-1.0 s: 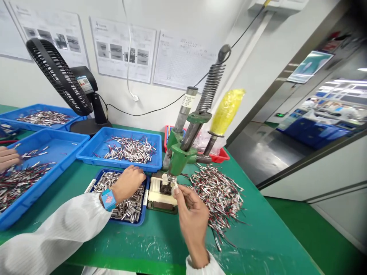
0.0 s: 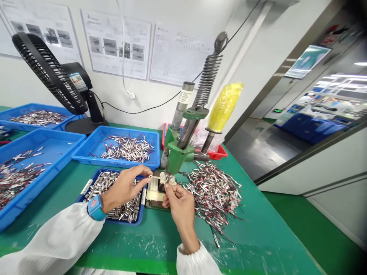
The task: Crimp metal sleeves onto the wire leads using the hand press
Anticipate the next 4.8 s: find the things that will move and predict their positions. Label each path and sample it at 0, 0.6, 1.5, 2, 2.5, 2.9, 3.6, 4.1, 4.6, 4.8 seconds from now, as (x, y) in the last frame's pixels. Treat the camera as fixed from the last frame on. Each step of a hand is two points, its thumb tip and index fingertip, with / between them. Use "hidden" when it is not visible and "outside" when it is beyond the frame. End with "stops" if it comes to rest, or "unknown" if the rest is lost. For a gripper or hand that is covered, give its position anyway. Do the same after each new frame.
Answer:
press lever with yellow handle: (224, 108) (224, 108) (222, 106) (225, 108) (225, 108) (225, 108) (225, 108) (225, 108) (221, 107) (260, 139)
wire lead with white tip: hidden hidden hidden hidden (193, 175) (178, 184) (167, 183) (168, 183) (165, 176) (168, 177)
small metal sleeve: (150, 176) (166, 176) (162, 176) (169, 178) hidden hidden hidden hidden hidden hidden
left hand: (150, 178)/(152, 175) (167, 176)/(167, 166) (164, 179)/(165, 173) (170, 180)/(169, 179) (137, 173)/(141, 171) (141, 179)/(141, 183) (163, 176)/(165, 171) (167, 178)/(168, 172) (163, 179)/(164, 174) (163, 180)/(164, 174)
right hand: (165, 182)/(166, 194) (167, 182)/(167, 194) (223, 88)/(218, 96) (202, 168)/(202, 170) (194, 175)/(193, 175) (177, 186)/(176, 187) (166, 184)/(167, 197) (169, 188)/(170, 199) (243, 68)/(243, 73) (283, 111)/(284, 103)

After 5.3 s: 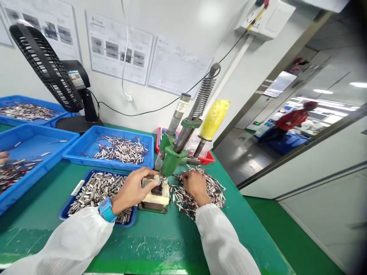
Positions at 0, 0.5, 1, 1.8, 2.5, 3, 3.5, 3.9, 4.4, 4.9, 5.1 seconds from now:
wire lead with white tip: hidden (181, 178) (177, 188) (161, 184) (162, 185) (160, 179) (162, 177) (162, 181) hidden hidden hidden
wire lead with white tip: hidden hidden hidden hidden hidden hidden hidden hidden (188, 172) (166, 185) (160, 184)
small metal sleeve: hidden hidden hidden (145, 177) (162, 178) (159, 177) (161, 176) (161, 179) hidden hidden hidden
left hand: (158, 181)/(159, 176) (163, 183)/(163, 181) (134, 172)/(137, 173) (144, 178)/(144, 177) (162, 179)/(165, 176) (159, 181)/(161, 171) (159, 181)/(160, 176) (161, 181)/(162, 178) (136, 162)/(140, 155) (134, 186)/(137, 184) (134, 186)/(137, 185)
right hand: (182, 178)/(181, 179) (181, 180)/(179, 177) (177, 189)/(175, 191) (160, 185)/(159, 198) (161, 185)/(162, 199) (199, 164)/(200, 164) unknown

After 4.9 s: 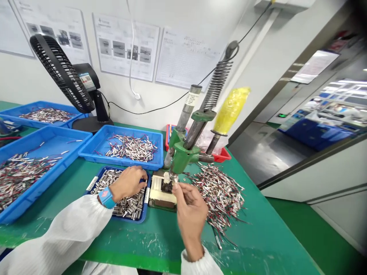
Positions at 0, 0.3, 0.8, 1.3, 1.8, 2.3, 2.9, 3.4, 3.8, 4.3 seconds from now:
wire lead with white tip: hidden hidden hidden hidden hidden hidden (194, 172) (191, 188) (177, 183) (170, 182)
small metal sleeve: hidden hidden (166, 171) (170, 176) (168, 176) (171, 177) (171, 177) hidden hidden hidden
left hand: (144, 183)/(146, 181) (143, 183)/(147, 182) (165, 173)/(168, 170) (170, 177)/(172, 178) (168, 180)/(168, 174) (168, 180)/(168, 174) (172, 179)/(172, 178) (144, 166)/(146, 162) (143, 176)/(144, 180) (163, 173)/(164, 172)
right hand: (177, 185)/(178, 186) (170, 182)/(168, 191) (168, 182)/(169, 195) (171, 187)/(173, 197) (223, 86)/(223, 96) (208, 145)/(203, 147) (194, 173)/(193, 175) (192, 190)/(192, 190) (176, 187)/(174, 187) (170, 183)/(169, 193)

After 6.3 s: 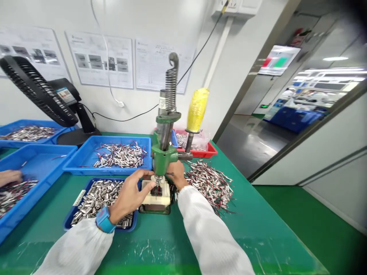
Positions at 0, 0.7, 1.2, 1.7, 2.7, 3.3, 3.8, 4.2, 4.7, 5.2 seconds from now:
wire lead with white tip: hidden (183, 192) (163, 191) (158, 185) (158, 184) (159, 186) (156, 178) (156, 181) stops
small metal sleeve: hidden hidden hidden (146, 173) (154, 177) (156, 178) (154, 176) (155, 180) stops
left hand: (154, 182)/(153, 175) (125, 173)/(129, 171) (130, 181)/(132, 184) (144, 174)/(147, 173) (152, 176)/(153, 174) (155, 180)/(158, 174) (152, 181)/(154, 178) stops
right hand: (163, 162)/(167, 164) (181, 193)/(184, 192) (164, 194)/(164, 191) (157, 186)/(158, 198) (158, 186)/(158, 198) (160, 190)/(162, 199) unknown

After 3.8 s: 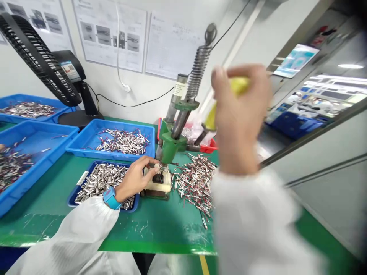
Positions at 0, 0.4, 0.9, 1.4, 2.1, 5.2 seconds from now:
left hand: (157, 171)/(158, 168) (158, 171)/(158, 168) (158, 172)/(159, 168) (159, 172)/(158, 169) (158, 171)/(159, 170) (146, 187)/(146, 189)

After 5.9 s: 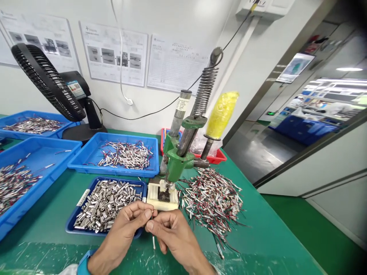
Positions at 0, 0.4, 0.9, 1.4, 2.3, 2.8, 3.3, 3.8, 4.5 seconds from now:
wire lead with white tip: (153, 231) (156, 232) (154, 218) (148, 216) (180, 206) (169, 189) stops
small metal sleeve: hidden hidden hidden hidden hidden (150, 185) (157, 185) (165, 182) (167, 185)
left hand: (153, 211)/(154, 213) (154, 211)/(156, 214) (155, 212)/(154, 219) (146, 199)/(145, 208) (139, 187)/(140, 190) (149, 188)/(152, 182) (155, 187)/(156, 184) (164, 182)/(163, 174) (165, 186)/(168, 175)
right hand: (147, 222)/(152, 241) (151, 217)/(148, 231) (148, 220)/(152, 234) (148, 221)/(145, 230) (181, 203)/(182, 213) (170, 191)/(167, 198) (166, 188)/(166, 203) (167, 191)/(168, 205) (181, 192)/(182, 198)

